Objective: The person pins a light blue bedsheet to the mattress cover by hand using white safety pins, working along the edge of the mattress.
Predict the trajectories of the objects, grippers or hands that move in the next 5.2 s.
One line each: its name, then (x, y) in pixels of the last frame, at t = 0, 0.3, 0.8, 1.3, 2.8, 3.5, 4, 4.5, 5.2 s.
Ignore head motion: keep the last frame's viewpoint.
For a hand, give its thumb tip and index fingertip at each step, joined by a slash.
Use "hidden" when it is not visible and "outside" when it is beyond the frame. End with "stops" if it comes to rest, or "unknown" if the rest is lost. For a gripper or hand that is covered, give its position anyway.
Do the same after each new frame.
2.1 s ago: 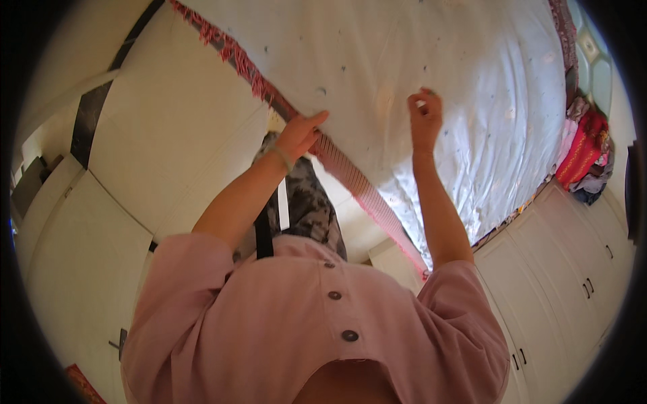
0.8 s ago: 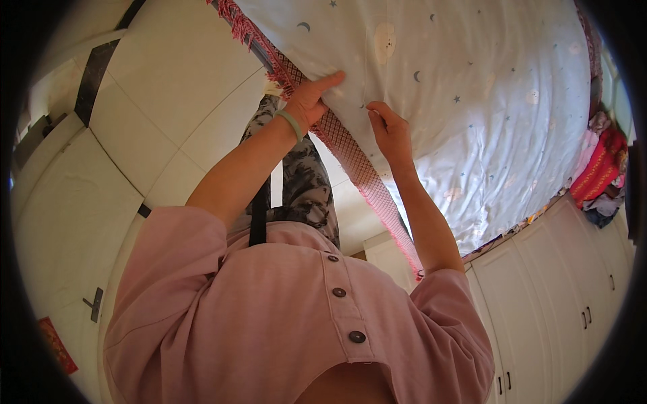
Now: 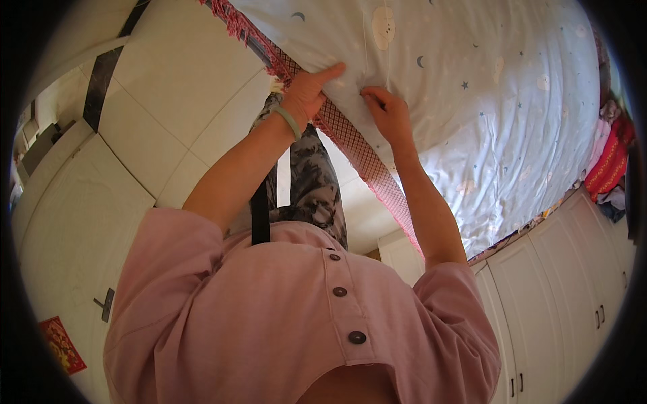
light blue patterned bedsheet: (470, 93) (470, 91) (469, 86) (470, 83) (463, 60) stops
needle with white thread: (359, 92) (355, 85) (356, 86) (363, 82) outside (364, 73) (358, 73) (349, 68) (352, 67)
left hand: (342, 66)/(339, 54) (348, 68)/(340, 53) (342, 63)/(338, 54) (347, 62)/(352, 61) (349, 67)/(347, 56) (323, 33)/(324, 27) (323, 33)/(324, 27) (330, 36)/(325, 29) (329, 36)/(329, 38)
right hand: (369, 96)/(366, 91) (362, 87)/(360, 84) (359, 85)/(359, 86) (366, 85)/(368, 87) outside (367, 81)/(365, 77) (364, 80)/(362, 74) (358, 75)/(355, 68) (357, 70)/(355, 69)

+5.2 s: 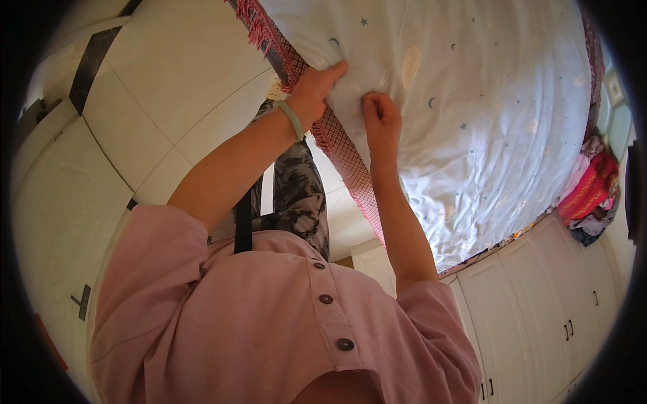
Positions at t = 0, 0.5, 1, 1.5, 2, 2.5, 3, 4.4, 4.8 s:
light blue patterned bedsheet: (466, 104) (465, 102) (463, 97) (464, 90) (450, 91) (465, 83) stops
needle with white thread: (363, 97) (366, 90) (363, 85) (361, 78) outside (374, 85) (362, 82) (352, 71) (357, 75)
left hand: (347, 63)/(344, 62) (353, 67)/(358, 70) (352, 67)/(357, 71) (352, 68)/(352, 64) (345, 56)/(348, 53) (337, 34)/(336, 32) (342, 41)/(342, 34) (339, 46)/(336, 39) (342, 46)/(347, 48)
right hand: (368, 101)/(365, 99) (360, 88)/(368, 99) (356, 78)/(368, 86) (368, 80)/(366, 76) outside (376, 88)/(374, 86) (364, 88)/(363, 87) (355, 72)/(355, 72) (364, 78)/(362, 77)

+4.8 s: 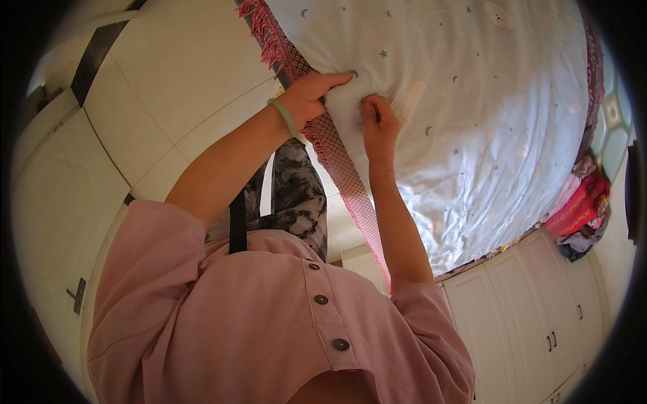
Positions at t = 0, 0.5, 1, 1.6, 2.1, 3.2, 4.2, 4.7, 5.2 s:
light blue patterned bedsheet: (460, 115) (460, 113) (461, 111) (458, 104) (456, 106) (462, 99) (440, 89) (451, 97) (449, 87)
needle with white thread: (363, 100) (365, 93) (366, 89) (377, 15) hidden (357, 72) hidden hidden hidden
left hand: (351, 72)/(355, 72) (354, 74)/(356, 76) (354, 74)/(357, 74) (356, 69)/(353, 58) (347, 68)/(343, 64) (341, 65)/(345, 60) (344, 62)/(344, 57) (345, 62)/(346, 57) (339, 61)/(344, 55)
right hand: (369, 104)/(367, 103) (356, 85)/(363, 99) (357, 84)/(369, 78) (373, 23)/(369, 24) unknown

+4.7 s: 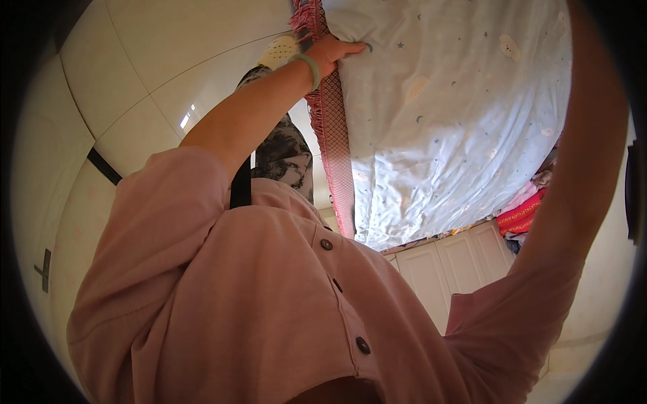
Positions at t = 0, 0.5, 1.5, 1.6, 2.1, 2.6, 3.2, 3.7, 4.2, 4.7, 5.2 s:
light blue patterned bedsheet: (450, 99) (452, 92) (469, 32) (461, 38) (437, 80) (441, 97) (435, 101) (436, 105) (437, 108) (437, 104) (434, 101)
needle with white thread: hidden hidden (415, 139) (411, 145) (406, 147) (391, 101) (369, 66) (363, 56) (360, 50) (363, 47) (366, 49)
left hand: (366, 45)/(364, 40) (365, 45)/(367, 39) outside outside outside (341, 12)/(338, 7) (352, 14)/(344, 7) (352, 18)/(345, 11) (357, 19)/(352, 10) (358, 22)/(352, 17) (358, 29)/(356, 29)

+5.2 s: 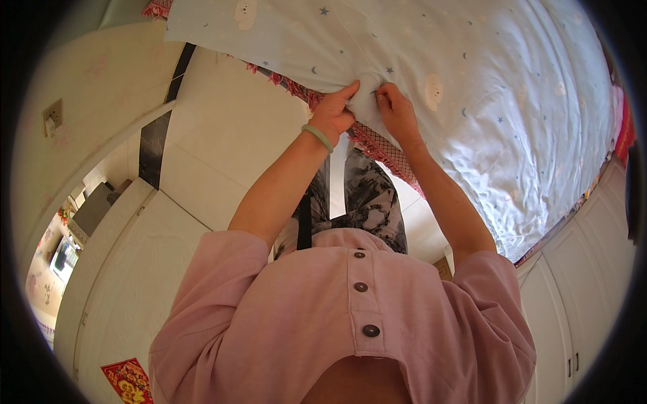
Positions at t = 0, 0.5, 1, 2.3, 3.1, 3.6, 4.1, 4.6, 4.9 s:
needle with white thread: (375, 92) (374, 88) (361, 80) (365, 90) (354, 79) (363, 81) (360, 81) (346, 69) (345, 66)
left hand: (357, 81)/(360, 78) (359, 81)/(361, 77) (359, 84)/(359, 76) (328, 61)/(326, 57) (334, 67)/(326, 57) (337, 66)/(339, 63) (342, 68)/(348, 66) (344, 71)/(349, 66) (342, 70)/(341, 63)
right hand: (378, 94)/(382, 94) (364, 86)/(378, 84) (366, 83)/(365, 80) (369, 95)/(370, 92) (359, 81)/(358, 81) (368, 84)/(368, 83) (352, 80)/(369, 85) (349, 73)/(352, 60) (353, 66)/(353, 64)

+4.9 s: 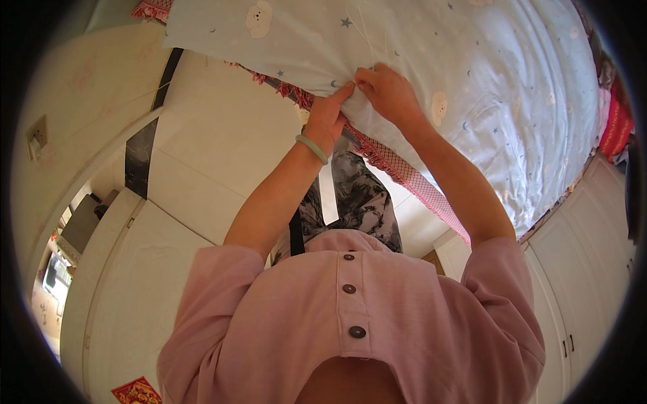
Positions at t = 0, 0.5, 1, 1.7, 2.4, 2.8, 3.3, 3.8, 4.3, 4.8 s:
light blue patterned bedsheet: (467, 98) (455, 100) (463, 94) (466, 92) (459, 96) (459, 96) (457, 95) (454, 88) (450, 78) (445, 74)
needle with white thread: (356, 81) (418, 37) outside (403, 62) (356, 88) (354, 89) (346, 78) (353, 82) stops
left hand: (350, 84)/(348, 76) (339, 74)/(338, 68) (315, 58)/(317, 52) (315, 59)/(316, 52) (313, 62)/(314, 56) (313, 61)/(313, 56) (330, 68)/(316, 55) (325, 67)/(332, 66) (330, 67)/(339, 69) (336, 68)/(343, 71)
right hand: (364, 82)/(364, 79) outside (495, 4)/outside (406, 65)/(401, 64) (363, 92)/(361, 91) (362, 94)/(358, 91) (348, 80)/(347, 77) (358, 83)/(356, 83) (363, 85)/(361, 83) (357, 82)/(357, 81)

